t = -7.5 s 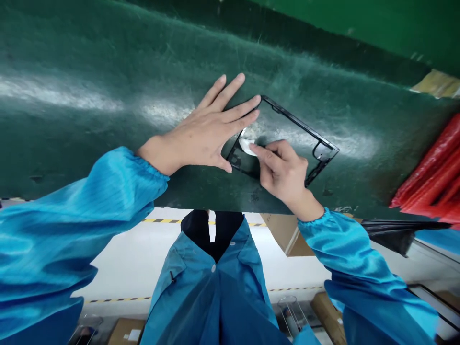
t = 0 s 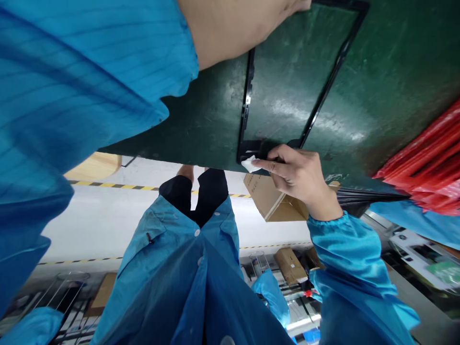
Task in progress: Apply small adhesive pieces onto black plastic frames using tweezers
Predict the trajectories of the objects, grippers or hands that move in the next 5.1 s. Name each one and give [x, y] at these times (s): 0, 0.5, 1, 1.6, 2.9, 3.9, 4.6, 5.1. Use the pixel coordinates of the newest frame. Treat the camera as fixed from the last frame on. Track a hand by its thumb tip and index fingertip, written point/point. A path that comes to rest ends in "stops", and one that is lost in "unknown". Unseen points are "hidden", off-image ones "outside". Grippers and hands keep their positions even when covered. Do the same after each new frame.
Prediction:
black plastic frame: hidden hidden hidden [292, 103] [294, 97] [281, 118] [287, 116] [295, 125]
small white wipe: [250, 164] [254, 161] [270, 156] [299, 124] [297, 71] [271, 92] [315, 47] [300, 60]
right hand: [276, 166]/[254, 163] [278, 166]/[257, 161] [285, 168]/[275, 157] [299, 145]/[302, 127] [298, 98]/[296, 74] [289, 111]/[281, 89] [325, 78]/[320, 55] [315, 84]/[311, 57]

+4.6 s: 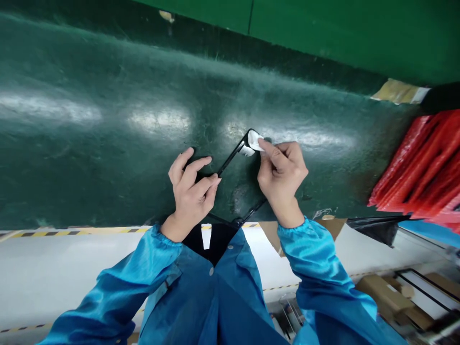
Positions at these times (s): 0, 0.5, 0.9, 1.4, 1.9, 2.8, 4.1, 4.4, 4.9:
black plastic frame: [248, 182] [260, 182] [270, 177] [264, 176] [272, 178] [302, 184] [300, 187] stops
small white wipe: [254, 140] [247, 148] [243, 150] [278, 151] [283, 152] [286, 151] [287, 156] [297, 164] [300, 167]
left hand: [217, 180]/[219, 182] [227, 196]/[225, 193] [231, 194]/[240, 178] [231, 187]/[237, 182] [248, 173]/[261, 156] [257, 187]/[274, 172] [263, 198]/[273, 174] stops
right hand: [268, 155]/[259, 144] [263, 158]/[253, 146] [258, 165]/[248, 150] [284, 165]/[280, 153] [289, 167]/[286, 153] [293, 168]/[290, 155] [291, 171]/[292, 158] [298, 176]/[301, 165] [302, 180]/[305, 170]

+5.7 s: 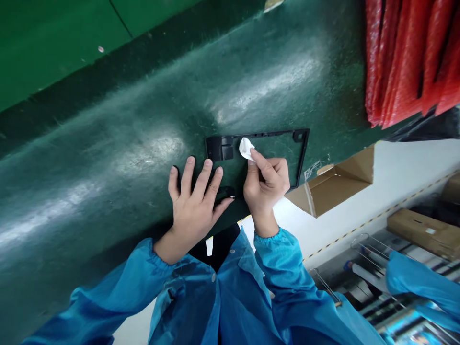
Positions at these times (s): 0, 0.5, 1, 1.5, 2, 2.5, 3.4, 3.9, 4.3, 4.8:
small white wipe: [246, 148] [245, 146] [245, 145] [238, 145] [239, 144] [226, 151] [215, 152] [236, 146] [260, 142] [254, 142]
right hand: [257, 160]/[252, 150] [253, 158]/[247, 147] [253, 158]/[248, 147] [249, 158]/[243, 147] [245, 157]/[240, 145] [237, 161]/[230, 150] [228, 164]/[220, 154] [248, 159]/[239, 147] [268, 156]/[260, 145] [267, 157]/[259, 146]

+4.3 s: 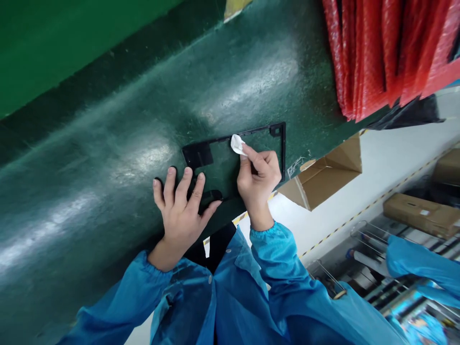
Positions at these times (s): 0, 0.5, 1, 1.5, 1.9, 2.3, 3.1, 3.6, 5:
black plastic frame: [236, 164] [236, 163] [235, 162] [236, 163] [236, 162] [236, 162] [231, 165] [237, 172] [260, 175]
small white wipe: [237, 144] [231, 145] [228, 146] [222, 150] [228, 147] [221, 147] [252, 137] [270, 130] [230, 141]
left hand: [218, 201]/[204, 175] [218, 201]/[204, 174] [219, 200]/[204, 175] [219, 200]/[203, 176] [219, 200]/[203, 175] [219, 200]/[203, 175] [216, 202]/[206, 176] [213, 202]/[213, 191] [231, 177]/[229, 159]
right hand: [246, 157]/[237, 147] [245, 158]/[236, 148] [241, 156]/[232, 147] [236, 159]/[228, 150] [241, 157]/[233, 149] [238, 156]/[229, 146] [266, 147]/[259, 137] [275, 144]/[270, 132] [243, 149]/[234, 139]

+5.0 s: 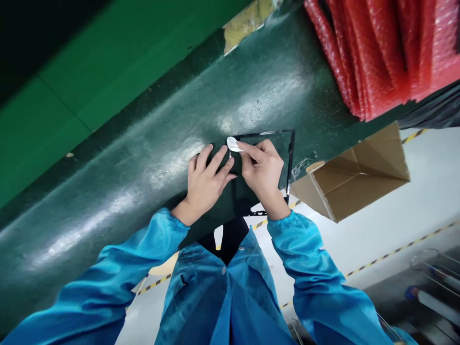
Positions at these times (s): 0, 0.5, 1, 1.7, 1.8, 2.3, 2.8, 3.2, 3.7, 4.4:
black plastic frame: [261, 173] [260, 175] [259, 174] [262, 173] [260, 174] [260, 174] [261, 173] [270, 171] [263, 174] [261, 172]
small white wipe: [233, 144] [238, 145] [237, 148] [237, 144] [237, 144] [236, 147] [273, 141] [256, 142] [250, 146] [239, 160]
left hand: [234, 175]/[233, 160] [236, 179]/[235, 160] [236, 190]/[235, 160] [236, 190]/[236, 160] [235, 190]/[236, 161] [230, 184]/[239, 161] [233, 183]/[240, 162] [234, 192]/[244, 184] [228, 188]/[234, 183] [230, 187]/[232, 182]
right hand: [244, 150]/[236, 142] [250, 155]/[244, 146] [251, 155]/[244, 146] [247, 153]/[240, 144] [250, 152]/[243, 143] [249, 155]/[241, 147] [278, 150]/[276, 141] [268, 151]/[263, 142] [262, 152]/[255, 145] [253, 163]/[246, 156]

